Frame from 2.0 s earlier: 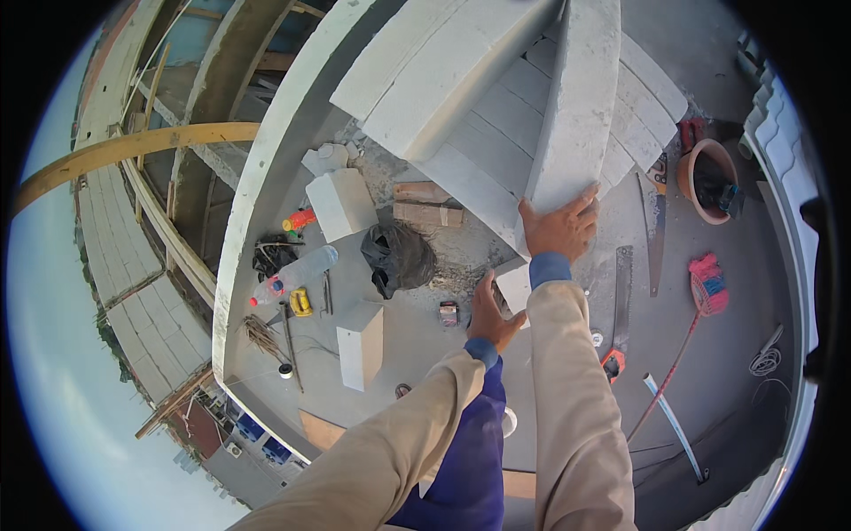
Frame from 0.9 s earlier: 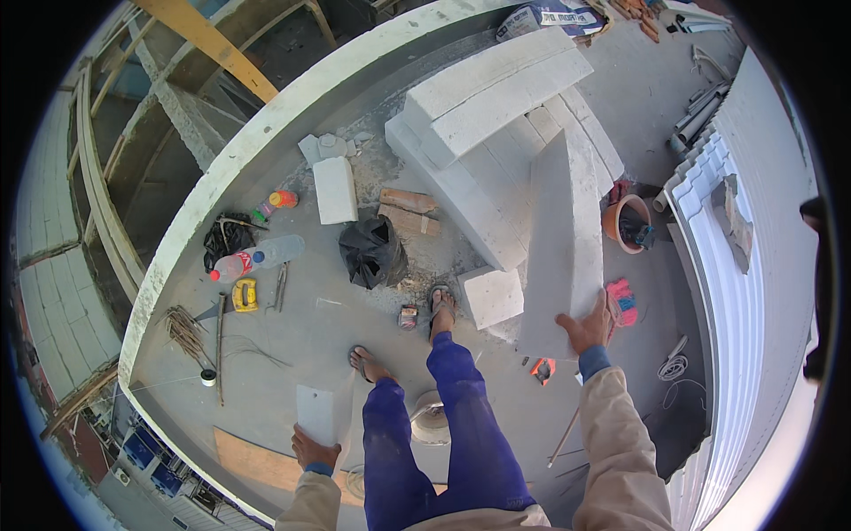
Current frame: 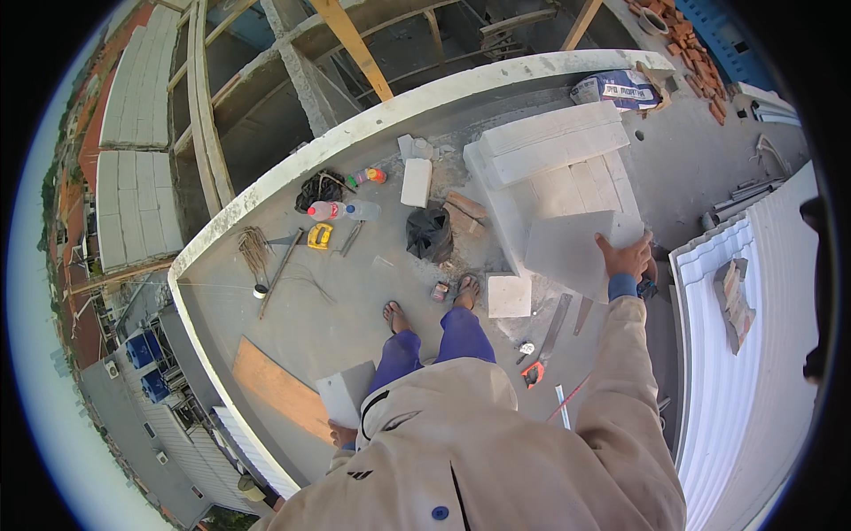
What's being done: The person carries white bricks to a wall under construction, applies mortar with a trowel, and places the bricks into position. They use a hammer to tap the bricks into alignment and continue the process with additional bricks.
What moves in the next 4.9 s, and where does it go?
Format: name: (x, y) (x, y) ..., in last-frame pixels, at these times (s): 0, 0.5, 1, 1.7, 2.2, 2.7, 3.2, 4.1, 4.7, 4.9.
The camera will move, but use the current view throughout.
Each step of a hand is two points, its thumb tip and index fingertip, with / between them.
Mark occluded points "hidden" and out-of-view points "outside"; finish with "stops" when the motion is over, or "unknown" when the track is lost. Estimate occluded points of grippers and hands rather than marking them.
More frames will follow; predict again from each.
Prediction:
long white brick: (581, 252) (568, 260) (537, 264) (336, 175) (302, 75) (291, 34) (305, 11) (249, 2) (201, 28) (190, 29)
short white brick: (347, 396) (336, 391) (284, 384) (209, 291) (165, 234) (173, 152) (189, 122) (169, 88) (140, 113) (126, 110)
left hand: (367, 425)/(322, 421) (379, 400)/(337, 406) (339, 397)/(307, 400) (254, 312)/(231, 317) (208, 284)/(187, 294) (211, 188)/(188, 208) (226, 152)/(209, 171) (201, 102)/(187, 134) (165, 121)/(156, 146) (147, 119)/(139, 139)
right hand: (599, 237)/(653, 231) (590, 265)/(637, 237) (525, 276)/(585, 229) (330, 168)/(385, 91) (293, 94)/(336, 35) (292, 42)/outside (299, 21)/outside outside (201, 23)/(209, 2) (186, 31)/(199, 10)

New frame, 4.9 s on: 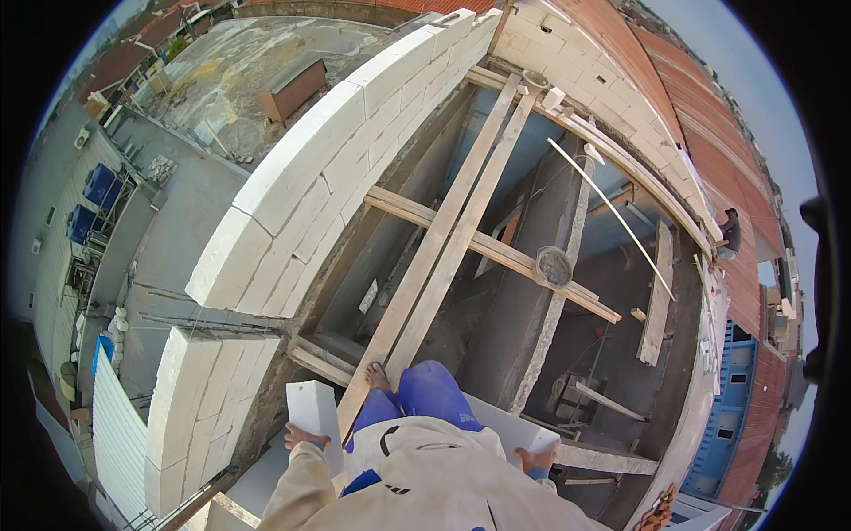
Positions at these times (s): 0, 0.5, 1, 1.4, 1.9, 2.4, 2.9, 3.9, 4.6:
long white brick: (519, 433) (519, 356) (539, 232) (576, 176) (572, 117) (561, 74) (550, 68) (545, 74) (547, 91)
short white brick: (314, 414) (320, 283) (377, 191) (434, 112) (455, 82) (473, 80) (491, 57) (499, 73) (498, 74)
left hand: (329, 444)/(284, 425) (323, 310)/(286, 287) (380, 213)/(343, 192) (436, 124)/(407, 109) (461, 91)/(433, 79) (486, 86)/(453, 78) (499, 61)/(474, 55) (503, 79)/(489, 71) (549, 87)/(531, 95)
right hand: (517, 449)/(557, 438) (492, 359)/(535, 365) (544, 249)/(584, 255) (572, 176)/(605, 193) (573, 119)/(596, 121) (570, 79)/(581, 73) (558, 73)/(563, 66) (553, 66)/(564, 66) (566, 83)/(566, 96)

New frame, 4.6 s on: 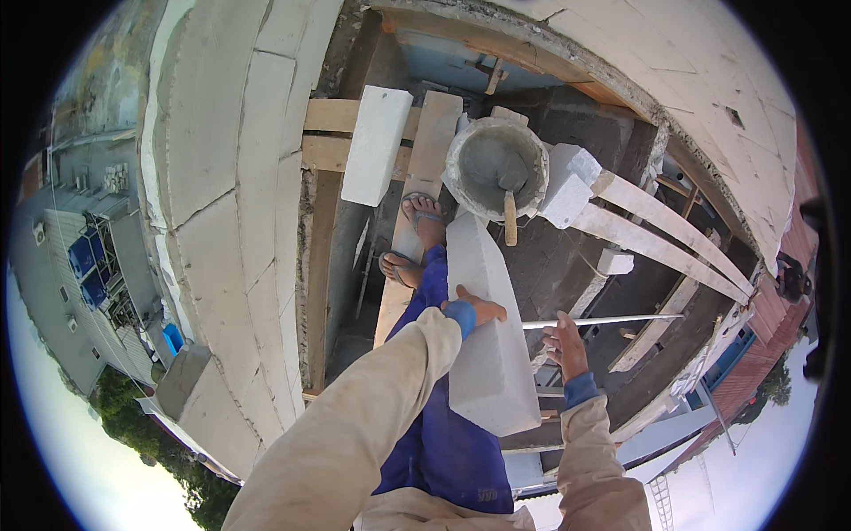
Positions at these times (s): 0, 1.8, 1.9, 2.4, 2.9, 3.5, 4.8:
long white brick: (489, 339) hidden hidden hidden (49, 335) (106, 335) (102, 391)

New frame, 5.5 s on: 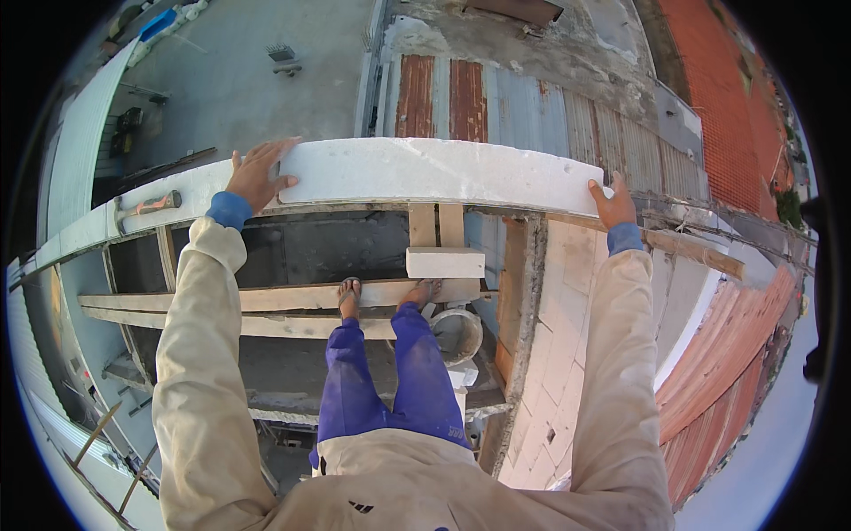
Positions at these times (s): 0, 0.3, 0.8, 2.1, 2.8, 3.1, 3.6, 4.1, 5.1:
long white brick: (445, 174) (444, 171) (459, 175) (378, 177) (378, 177) (378, 177) (409, 171) (397, 168) (382, 167)
claw hammer with orange and black handle: (146, 207) (146, 207) (146, 207) (145, 206) (113, 184) (275, 220) (395, 229) (394, 190) (399, 119)
left hand: (294, 181)/(296, 141) (292, 180)/(293, 144) (274, 189)/(278, 150) (341, 184)/(340, 149) (335, 177)/(330, 146) (325, 176)/(322, 138) (305, 183)/(307, 144) stops
right hand: (592, 175)/(613, 166) (586, 184)/(597, 186) (578, 190)/(589, 193) (158, 193)/(160, 172) (125, 193)/(126, 167) (272, 269)/(302, 247) (384, 259)/(405, 241) (389, 212)/(401, 207) (409, 147)/(430, 126)

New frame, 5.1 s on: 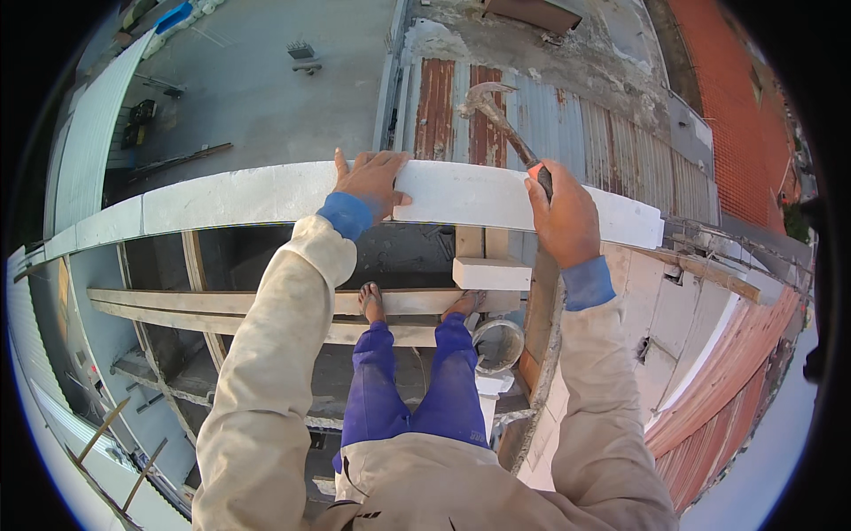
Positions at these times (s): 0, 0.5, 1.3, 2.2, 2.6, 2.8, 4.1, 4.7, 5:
long white brick: (525, 202) (555, 211) (579, 210) (566, 209) (545, 206) (540, 203) stops
claw hammer with orange and black handle: (525, 153) (578, 266) (607, 260) (604, 262) (557, 265) (530, 256) hidden hidden hidden
left hand: (403, 198)/(404, 158) (380, 199)/(385, 157) (545, 183)/(532, 171) (544, 182)/(529, 168) (419, 176)/(411, 155) (408, 179)/(406, 156) (283, 191)/(299, 200) (293, 183)/(300, 180) (561, 283)/(562, 285)
right hand: (531, 180)/(545, 162) (570, 288)/(579, 281) (604, 281)/(611, 271) (604, 289)/(606, 282) (559, 296)/(564, 280) (521, 280)/(529, 261) (502, 437)/(502, 440) (434, 474)/(432, 476) (448, 476)/(443, 479)

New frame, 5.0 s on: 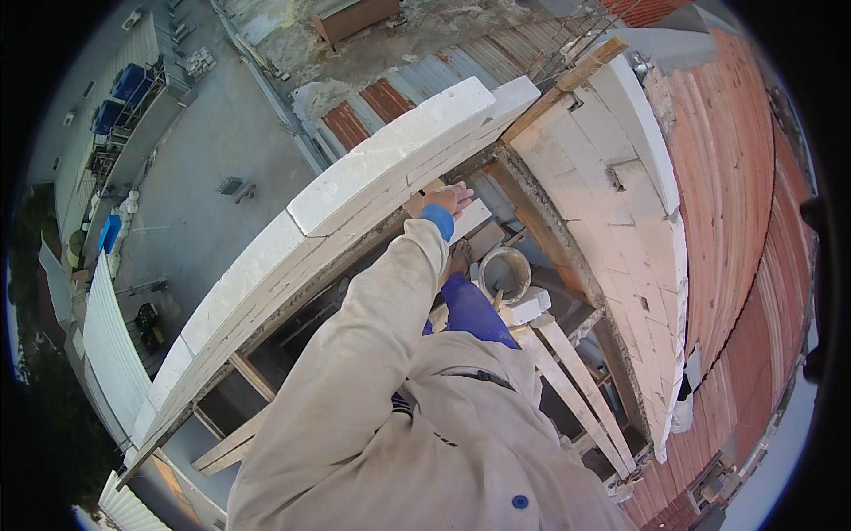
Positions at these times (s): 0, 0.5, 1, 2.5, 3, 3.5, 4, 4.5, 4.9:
claw hammer with orange and black handle: hidden (530, 351) (492, 376) (518, 330) (497, 241) (414, 116) (429, 114) stops
left hand: (459, 186)/(464, 187) (420, 328)/(406, 327) (360, 354)/(356, 362) (410, 344)/(394, 318) (426, 342)/(410, 327) (442, 345)/(426, 336) (436, 332)/(423, 316) (457, 244)/(442, 213) (455, 243)/(442, 215)
right hand: (534, 405)/(532, 411) (526, 365)/(522, 376) (481, 385)/(478, 398) (507, 331)/(512, 337) (504, 254)/(511, 244) (435, 112)/(422, 97) (485, 182)/(487, 173) (461, 346)/(471, 349) (459, 345)/(469, 346)

